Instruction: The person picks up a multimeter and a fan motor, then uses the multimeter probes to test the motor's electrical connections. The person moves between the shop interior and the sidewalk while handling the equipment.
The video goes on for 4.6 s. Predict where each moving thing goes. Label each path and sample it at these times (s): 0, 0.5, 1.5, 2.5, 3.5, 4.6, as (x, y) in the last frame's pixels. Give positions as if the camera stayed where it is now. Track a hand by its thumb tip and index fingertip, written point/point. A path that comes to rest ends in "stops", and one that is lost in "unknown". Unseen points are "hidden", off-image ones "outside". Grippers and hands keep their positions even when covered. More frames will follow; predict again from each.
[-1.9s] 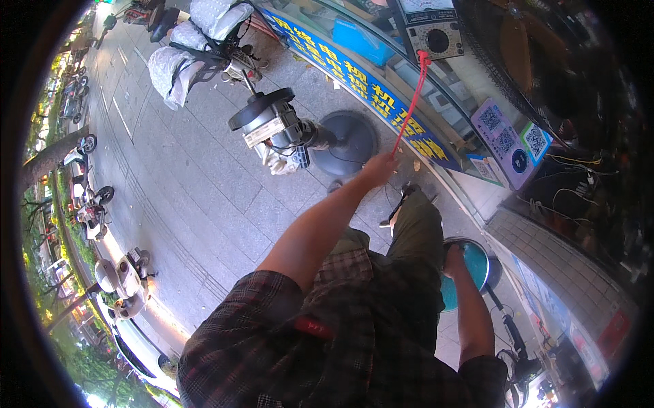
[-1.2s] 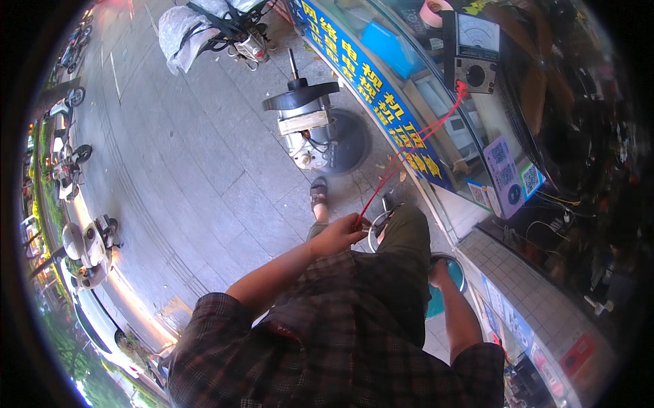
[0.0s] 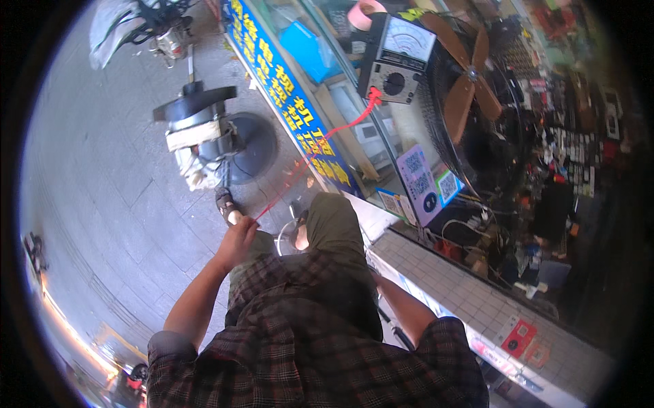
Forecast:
grey multimeter probe with red lead: (250, 223) (302, 227) (263, 265) (339, 226) (353, 211) (337, 215)
grey multimeter probe with red lead: hidden hidden (310, 258) (280, 256) (194, 194) (205, 179)
left hand: (255, 226)/(254, 225) (298, 210)/(318, 205) (240, 269)/(248, 253) (277, 260)/(280, 245) (207, 183)/(197, 165) (216, 161)/(211, 144)
right hand: (347, 273)/(351, 270) (285, 271)/(285, 254) (302, 275)/(308, 262) (321, 230)/(301, 230) (347, 206)/(328, 208) (335, 208)/(315, 210)

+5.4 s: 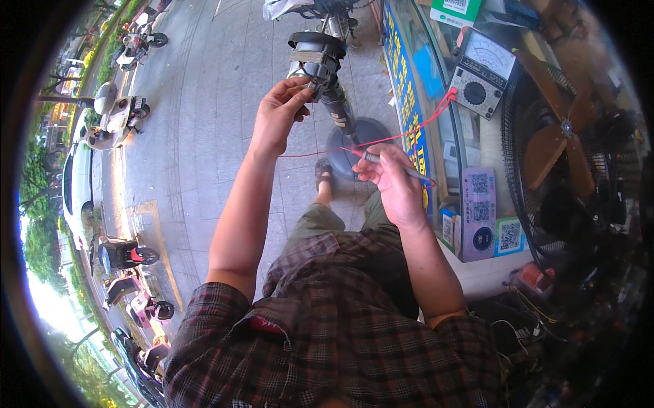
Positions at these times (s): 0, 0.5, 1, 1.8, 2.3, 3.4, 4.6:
grey multimeter probe with red lead: (392, 166) (387, 154) (386, 151) (375, 126) (372, 118) (363, 93) (353, 95)
grey multimeter probe with red lead: (299, 97) (292, 116) (292, 116) (299, 97) stops
right hand: (387, 154)/(370, 151) (379, 143)/(362, 140) (378, 141)/(361, 138) (369, 115)/(354, 114) (363, 106)/(349, 106) (338, 88)/(336, 85) (328, 89)/(327, 83)

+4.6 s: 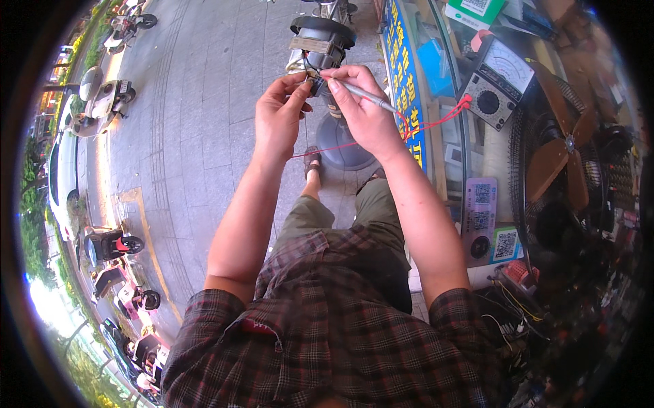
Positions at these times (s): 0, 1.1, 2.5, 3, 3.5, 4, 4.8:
grey multimeter probe with red lead: (361, 93) (368, 88) (355, 101) (353, 101) (355, 102) (373, 79) (380, 76)
right hand: (333, 85)/(332, 77) (344, 75)/(336, 75) (325, 90)/(326, 76) (324, 90)/(325, 75) (328, 87)/(327, 75) (343, 70)/(333, 69) (352, 66)/(340, 69)

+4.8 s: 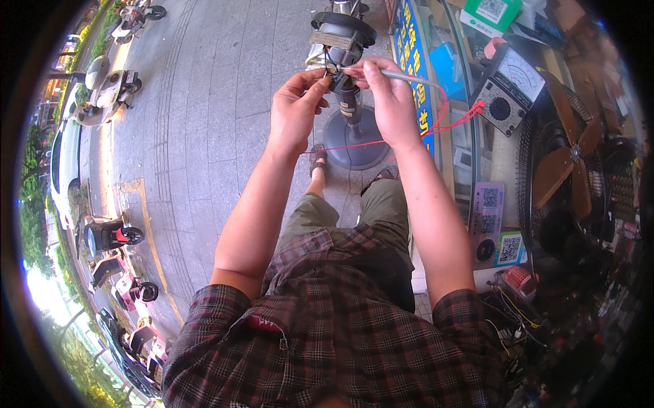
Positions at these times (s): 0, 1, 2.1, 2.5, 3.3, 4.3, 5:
grey multimeter probe with red lead: (399, 76) (350, 80) (360, 68) (360, 70) (363, 119) (348, 70) (358, 63)
grey multimeter probe with red lead: (320, 85) (315, 61) (321, 54) (320, 53) (316, 134) (357, 92) (373, 75)
left hand: (325, 80)/(327, 74) (328, 68)/(334, 61) (333, 61)/(336, 56) (332, 60)/(336, 55) (293, 94)/(316, 87) (313, 71)/(331, 67) (327, 81)/(328, 78)
right hand: (372, 65)/(359, 67) (339, 75)/(343, 70) (343, 72)/(346, 65) (343, 73)/(345, 69) (341, 113)/(338, 115) (340, 75)/(347, 65) (342, 74)/(344, 73)

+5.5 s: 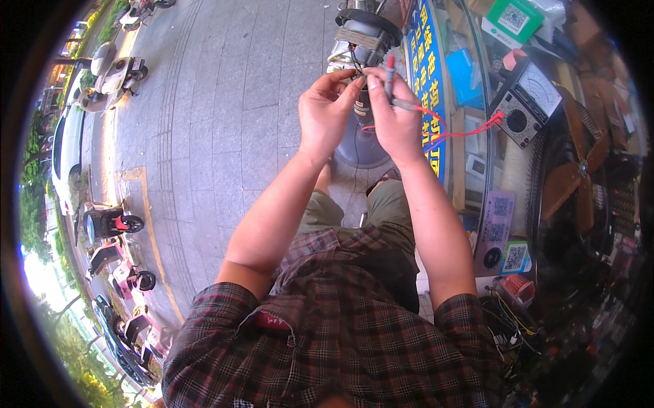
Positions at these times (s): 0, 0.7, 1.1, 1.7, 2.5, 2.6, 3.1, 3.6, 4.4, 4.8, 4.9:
grey multimeter probe with red lead: (389, 80) (394, 93) (367, 67) (378, 51) (391, 57) (385, 63) (423, 120) (439, 119) (412, 98) stops
grey multimeter probe with red lead: (407, 105) (405, 117) (381, 92) (395, 67) (414, 68) (416, 74) (372, 146) (298, 110) (306, 99) stops
left hand: (358, 83)/(355, 74) (349, 77)/(349, 71) (353, 82)/(350, 76) (361, 76)/(360, 70) (364, 85)/(359, 77) (362, 86)/(354, 75) (345, 119)/(346, 96) (333, 95)/(334, 86) (343, 81)/(342, 75) stops
right hand: (372, 81)/(366, 74) (379, 93)/(375, 87) (360, 76)/(368, 65) (365, 65)/(369, 54) (376, 68)/(387, 71) (381, 74)/(386, 82) (386, 129)/(375, 138) (402, 104)/(392, 96) (377, 86)/(380, 74) stops

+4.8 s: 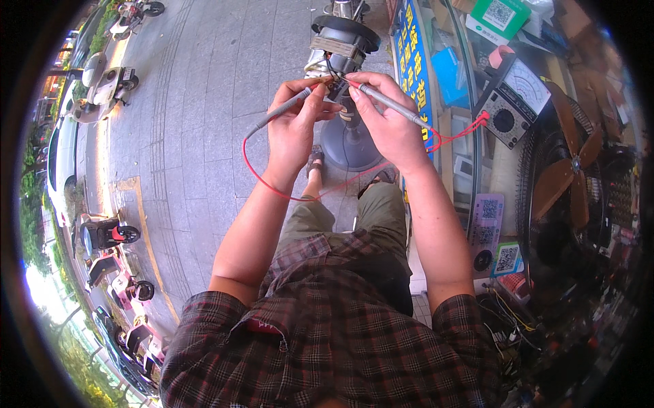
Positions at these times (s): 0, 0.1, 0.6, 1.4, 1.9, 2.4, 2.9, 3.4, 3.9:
grey multimeter probe with red lead: (390, 103) (390, 103) (388, 106) (362, 117) (357, 119) (392, 90) (388, 99) (383, 108) (395, 92)
right hand: (355, 92)/(356, 80) (355, 92)/(356, 80) (353, 93)/(355, 80) (342, 98)/(344, 81) (340, 95)/(342, 80) (358, 78)/(351, 74) (353, 85)/(349, 76) (348, 91)/(348, 78) (357, 80)/(350, 75)

